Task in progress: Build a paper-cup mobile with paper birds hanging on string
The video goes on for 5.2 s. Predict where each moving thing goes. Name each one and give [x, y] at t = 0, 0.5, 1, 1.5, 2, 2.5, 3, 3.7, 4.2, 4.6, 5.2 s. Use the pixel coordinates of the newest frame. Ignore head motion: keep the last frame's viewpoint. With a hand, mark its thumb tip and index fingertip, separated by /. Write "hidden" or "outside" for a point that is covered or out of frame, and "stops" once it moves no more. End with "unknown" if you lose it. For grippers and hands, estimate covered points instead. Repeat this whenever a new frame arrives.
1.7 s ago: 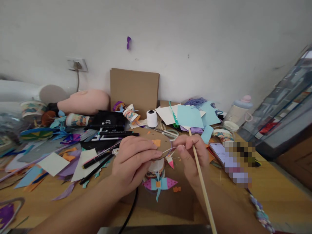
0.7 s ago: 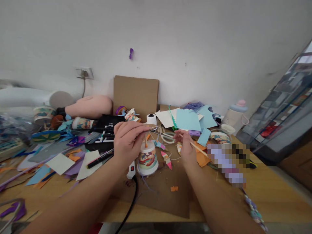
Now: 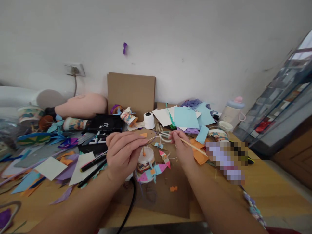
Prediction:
long wooden stick: [190, 144] [183, 123] [171, 144] [172, 154] stops
left hand: [141, 142]/[147, 142] [140, 145]/[146, 146] [140, 145]/[146, 146] [140, 145]/[146, 145] [141, 146]/[148, 147] [143, 150]/[150, 150] [143, 151]/[151, 153] [143, 153]/[150, 156] [144, 153]/[151, 152] [146, 154]/[154, 154] [142, 154]/[151, 153]
right hand: [174, 132]/[170, 135] [174, 136]/[175, 143] [178, 154]/[188, 160] [172, 145]/[177, 152] [156, 142]/[152, 140] [158, 138]/[161, 142] [146, 137]/[152, 138] [143, 138]/[151, 137] [143, 136]/[150, 137] stops

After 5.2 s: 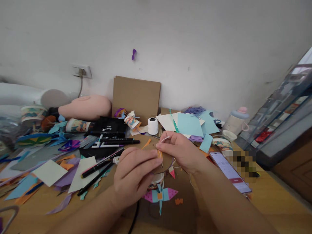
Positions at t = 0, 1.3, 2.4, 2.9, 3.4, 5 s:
white hot glue gun: [117, 160] [117, 160] [117, 160] hidden hidden [248, 225]
left hand: [152, 164]/[162, 164] [150, 172]/[165, 158] [138, 170]/[162, 155] [153, 162]/[168, 152] [156, 161]/[169, 152] [153, 157]/[169, 150]
right hand: [153, 145]/[161, 146] [158, 141]/[162, 141] [158, 211]/[156, 218] unknown

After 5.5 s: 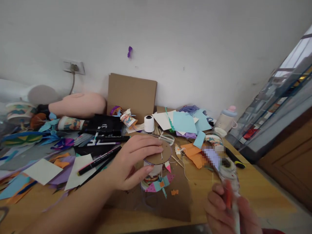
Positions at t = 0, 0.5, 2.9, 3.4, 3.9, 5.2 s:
white hot glue gun: [230, 182] [216, 166] [185, 159] [185, 158] hidden [198, 169]
left hand: [152, 168]/[165, 151] [150, 168]/[163, 151] [152, 167]/[165, 153] [153, 168]/[166, 153] [150, 161]/[163, 150] [149, 159]/[162, 148]
right hand: [239, 197]/[224, 193] [206, 168]/[203, 174] [163, 165]/[163, 159] [164, 166]/[164, 159] unknown

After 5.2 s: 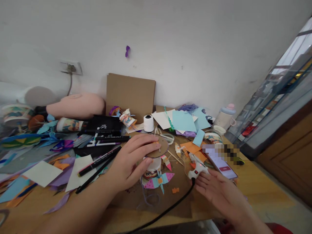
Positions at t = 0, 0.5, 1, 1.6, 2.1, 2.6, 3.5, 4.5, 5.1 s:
right hand: [202, 170]/[198, 167] [203, 163]/[199, 157] [152, 135]/[156, 137] [154, 131]/[159, 135] [165, 126]/[164, 130] [165, 177]/[168, 175] [162, 184]/[162, 178] [160, 177]/[160, 185] [155, 175]/[160, 182]

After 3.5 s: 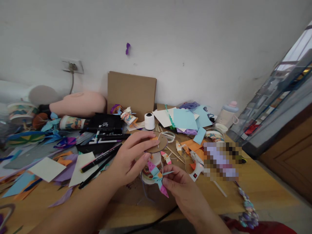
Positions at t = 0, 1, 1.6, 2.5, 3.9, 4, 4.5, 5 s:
right hand: [162, 181]/[162, 174] [160, 174]/[161, 181] [156, 172]/[160, 179] [167, 174]/[171, 184] [178, 157]/[180, 170] [179, 155]/[181, 168] [181, 157]/[180, 163] [184, 150]/[184, 161]

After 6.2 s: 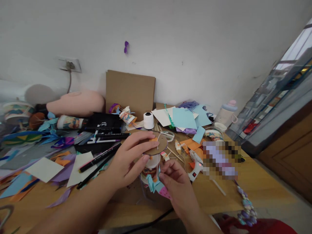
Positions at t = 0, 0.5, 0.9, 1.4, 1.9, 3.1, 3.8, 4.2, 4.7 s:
left hand: [146, 156]/[159, 144] [144, 156]/[159, 145] [141, 161]/[160, 145] [144, 156]/[160, 146] stops
right hand: [159, 173]/[164, 172] [171, 163]/[169, 168] [176, 163]/[173, 163] [167, 166]/[164, 167] [164, 166]/[160, 166] [166, 162]/[161, 165] [161, 178]/[160, 178] [158, 172]/[158, 172] [170, 148]/[168, 148]

